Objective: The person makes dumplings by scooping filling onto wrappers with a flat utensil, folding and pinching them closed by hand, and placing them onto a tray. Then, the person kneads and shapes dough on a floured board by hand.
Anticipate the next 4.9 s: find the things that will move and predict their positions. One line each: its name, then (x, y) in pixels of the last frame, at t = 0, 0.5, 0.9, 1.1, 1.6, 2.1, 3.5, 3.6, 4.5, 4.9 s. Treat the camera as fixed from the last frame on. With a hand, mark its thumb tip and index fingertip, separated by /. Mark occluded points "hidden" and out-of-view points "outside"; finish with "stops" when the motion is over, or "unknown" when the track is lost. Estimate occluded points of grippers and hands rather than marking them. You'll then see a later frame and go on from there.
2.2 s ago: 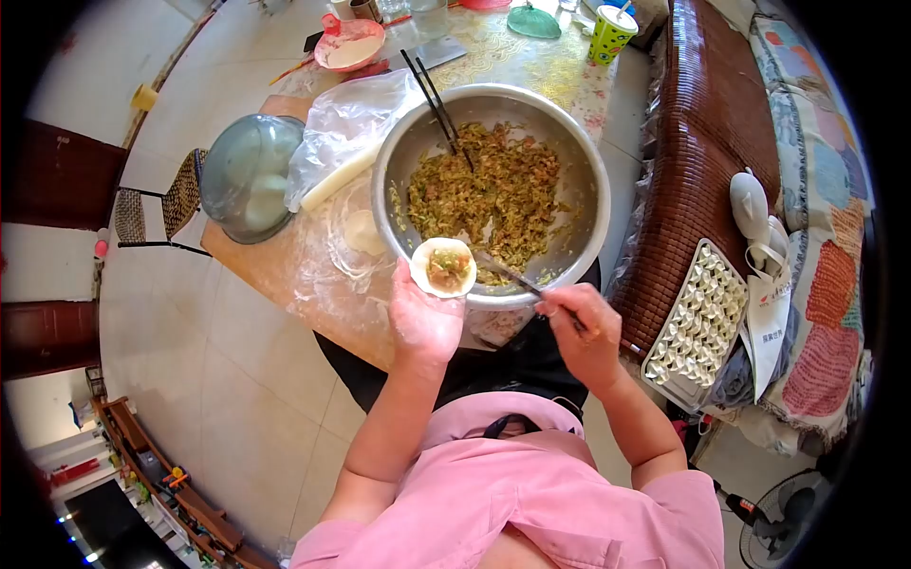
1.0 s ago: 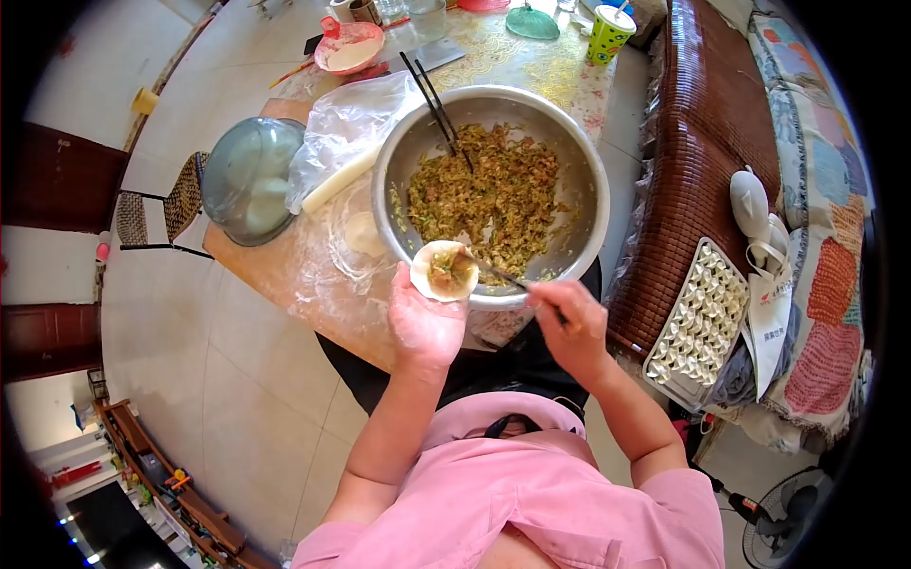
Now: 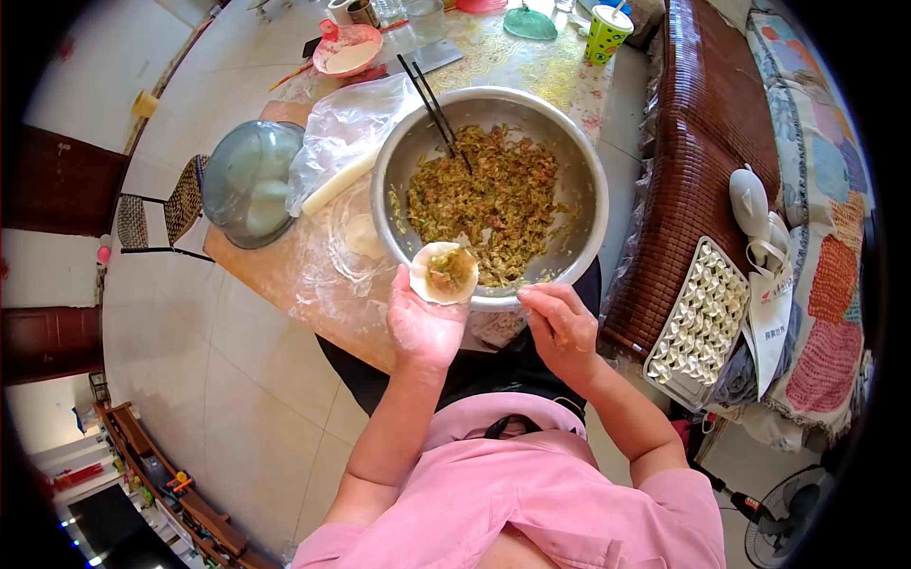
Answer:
flat metal filling spatula: (510, 286) (505, 289) (521, 280) (502, 306) (502, 278) (496, 286) (485, 344) (488, 318) (518, 285) (515, 274)
white dumpling wrapper: (444, 273) (440, 272) (441, 271) (440, 273) (410, 314) (445, 316) (438, 324) (436, 334) (451, 305) (465, 301)
left hand: (402, 269)/(432, 245) (401, 270)/(432, 245) (395, 269)/(425, 247) (398, 270)/(429, 249) (377, 309)/(397, 293) (413, 302)/(436, 284) (405, 312)/(430, 296) (402, 318)/(433, 304) (416, 292)/(441, 275) (433, 286)/(458, 268)
right hand: (529, 308)/(526, 295) (531, 315)/(528, 307) (549, 304)/(550, 292) (526, 327)/(525, 317) (518, 284)/(513, 275) (525, 294)/(518, 284) (516, 346)/(508, 339) (527, 323)/(521, 315) (533, 275)/(533, 265) (490, 320)/(492, 319)

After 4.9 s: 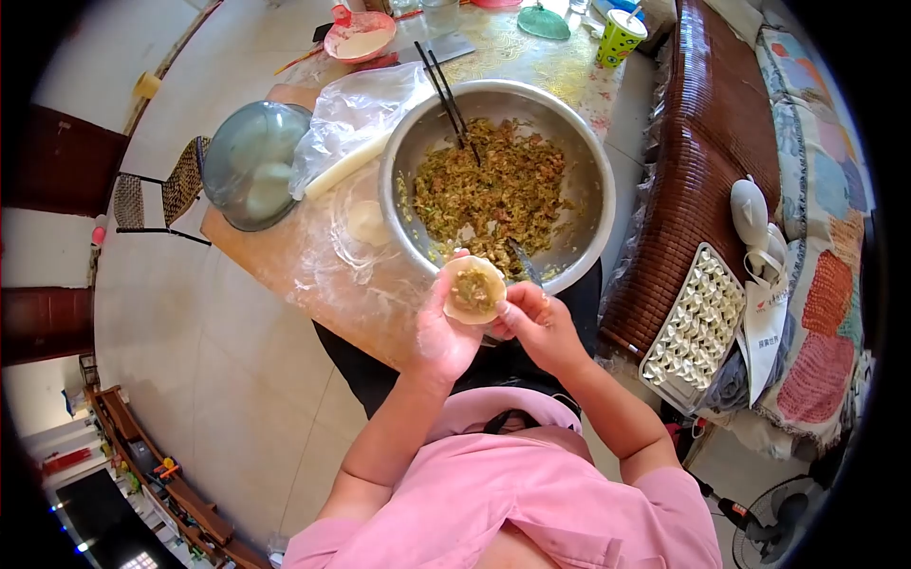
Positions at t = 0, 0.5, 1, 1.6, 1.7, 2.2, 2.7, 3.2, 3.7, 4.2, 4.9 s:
white dumpling wrapper: (473, 290) (478, 289) (474, 295) (499, 300) (499, 302) (501, 302) (504, 319) (521, 364) (508, 369) (483, 370) (466, 338)
left hand: (441, 274)/(467, 257) (468, 294)/(475, 268) (470, 294)/(485, 276) (526, 332)/(496, 258) (535, 345)/(484, 253) (513, 312)/(506, 275) (486, 324)/(507, 297) (485, 357)/(515, 309) (484, 354)/(518, 309) (468, 343)/(502, 311) (436, 302)/(473, 277)
right hand: (498, 311)/(498, 310) (489, 302)/(486, 304) (495, 302)/(478, 290) (514, 299)/(493, 283) (521, 295)/(498, 283) (514, 306)/(490, 284) (503, 330)/(480, 298) (525, 415)/(482, 357) (506, 380)/(483, 369) (476, 340)/(469, 366) (461, 312)/(451, 330)

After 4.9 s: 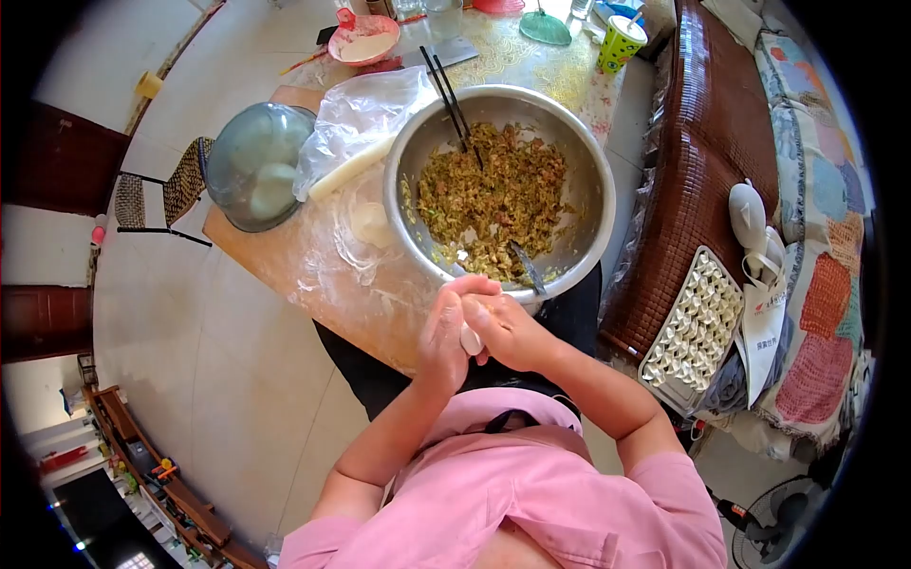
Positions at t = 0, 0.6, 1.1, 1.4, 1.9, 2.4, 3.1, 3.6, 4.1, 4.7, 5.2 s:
flat metal filling spatula: (528, 267) (528, 267) (528, 267) (528, 267) (528, 267) (528, 267) (528, 267) (528, 267) (520, 259) (536, 245) (489, 238)
white dumpling wrapper: (471, 337) (468, 311) (477, 316) (477, 317) (596, 340) (674, 392) hidden hidden hidden hidden hidden
white dumpling wrapper: (372, 223) (372, 223) (372, 223) (372, 223) hidden hidden hidden hidden hidden (372, 227) (350, 258)
left hand: (442, 302)/(477, 278) (426, 278)/(472, 278) (424, 277)/(476, 277) (435, 278)/(486, 278) (557, 296)/(576, 301) (571, 317)/(592, 321) (505, 310)/(523, 325) (370, 226)/(361, 211) (375, 221)/(374, 214) (367, 232)/(365, 228) (323, 268)/(332, 250)
right hand: (467, 312)/(456, 329) (472, 349)/(486, 243) (541, 291)/(548, 262) (541, 320)/(553, 286) (588, 350)/(589, 326) (671, 387)/(676, 385) (676, 380)/(680, 375) (557, 305)/(549, 248) (525, 301)/(518, 281) (535, 239)/(534, 234) (501, 236)/(497, 233)

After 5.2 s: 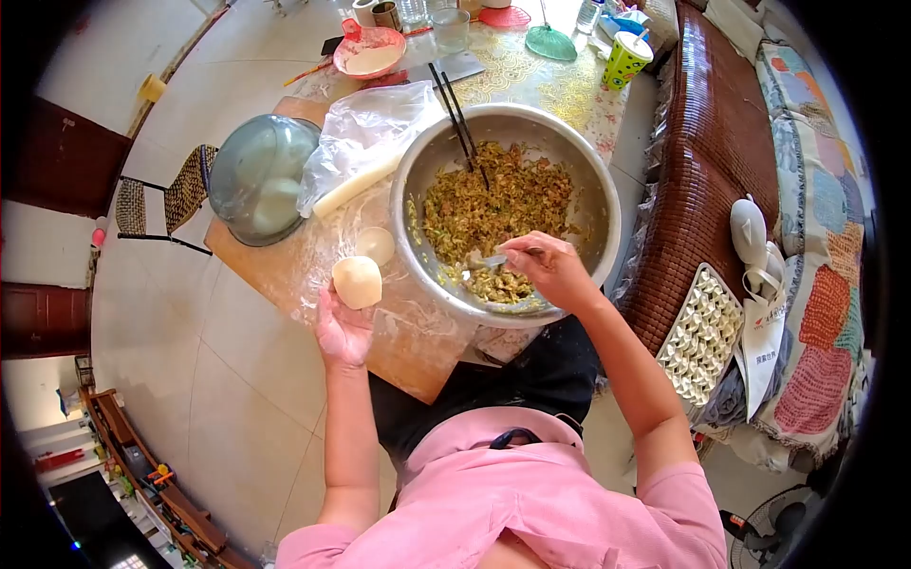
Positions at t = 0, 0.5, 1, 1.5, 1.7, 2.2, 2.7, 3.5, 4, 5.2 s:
flat metal filling spatula: (495, 260) (488, 234) (500, 256) (492, 275) (492, 279) (456, 326) (476, 275) (464, 312) (471, 322) (507, 337)
white dumpling wrapper: (357, 282) (416, 307) (406, 316) (435, 315) (436, 315) (432, 316) (432, 315) (433, 314) (436, 318) (462, 334)
left hand: (329, 289)/(337, 270) (408, 304)/(406, 286) (387, 319)/(399, 299) (433, 312)/(432, 298) (430, 304)/(435, 293) (411, 306)/(438, 291) (407, 304)/(429, 289) (409, 303)/(430, 287) (413, 304)/(433, 290) (424, 312)/(465, 307)
right hand: (508, 260)/(504, 257) (494, 226)/(486, 218) (506, 256)/(498, 250) (510, 267)/(502, 265) (516, 268)/(506, 268) (488, 368)/(476, 360) (499, 278)/(494, 268) (500, 345)/(491, 330) (503, 360)/(493, 351) (553, 317)/(538, 317)

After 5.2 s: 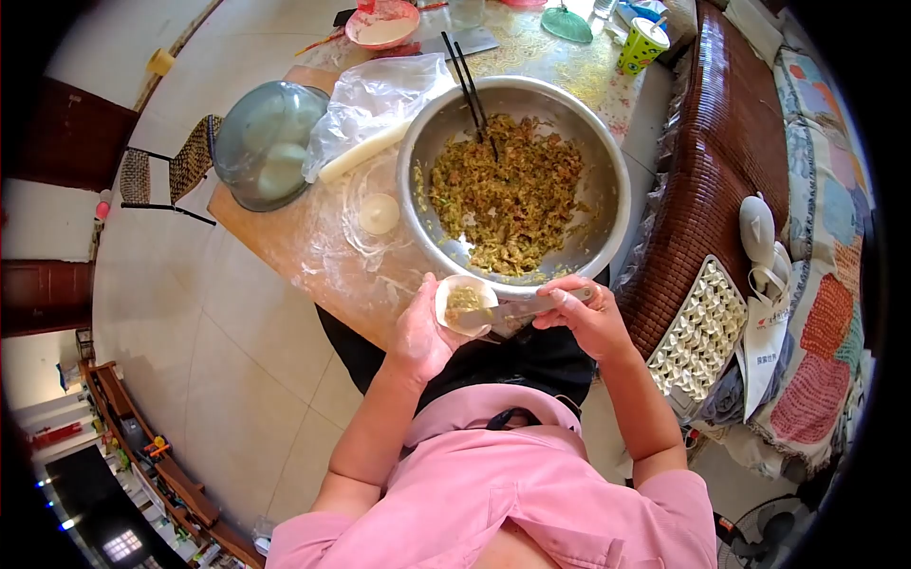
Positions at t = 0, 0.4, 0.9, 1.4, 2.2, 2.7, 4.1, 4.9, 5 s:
flat metal filling spatula: (510, 309) (520, 296) (555, 253) (524, 265) (538, 258) stops
white dumpling wrapper: (464, 303) (471, 298) (456, 253) (465, 253) (469, 269) (476, 277) (488, 282) (514, 291) (514, 294)
left hand: (426, 277)/(468, 275) (432, 270)/(478, 269) (412, 243)/(453, 228) (422, 243)/(461, 228) (438, 258)/(462, 245) (447, 266)/(477, 253) (471, 278)/(487, 260) (541, 332)/(492, 234) (537, 327)/(499, 243)
right hand: (558, 290)/(543, 289) (554, 293)/(539, 289) (582, 286)/(577, 273) (534, 317)/(529, 302) (526, 288)/(527, 270) (509, 278)/(501, 282) (505, 290)/(490, 277) (543, 281)/(509, 263) (540, 281)/(507, 265)

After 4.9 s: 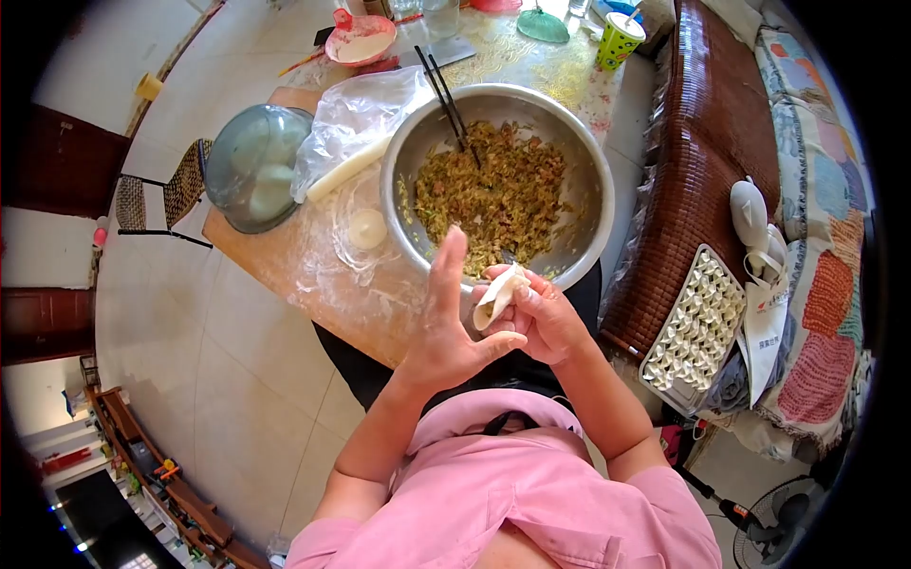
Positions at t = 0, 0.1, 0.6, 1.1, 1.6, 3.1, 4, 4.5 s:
white dumpling wrapper: (497, 296) (498, 299) (492, 300) (481, 333) (494, 362) (489, 368) (480, 328) (495, 308)
left hand: (523, 335)/(470, 243) (521, 330)/(478, 251) (489, 312)/(491, 265) (451, 354)/(476, 296) (445, 391)/(489, 322) (478, 345)/(513, 309) (448, 302)/(497, 275) (446, 285)/(506, 282)
right hand: (524, 284)/(491, 269) (522, 285)/(489, 272) (504, 304)/(474, 287) (504, 348)/(497, 308) (509, 412)/(480, 327) (491, 352)/(475, 353) (472, 330)/(464, 320) (484, 361)/(510, 244)

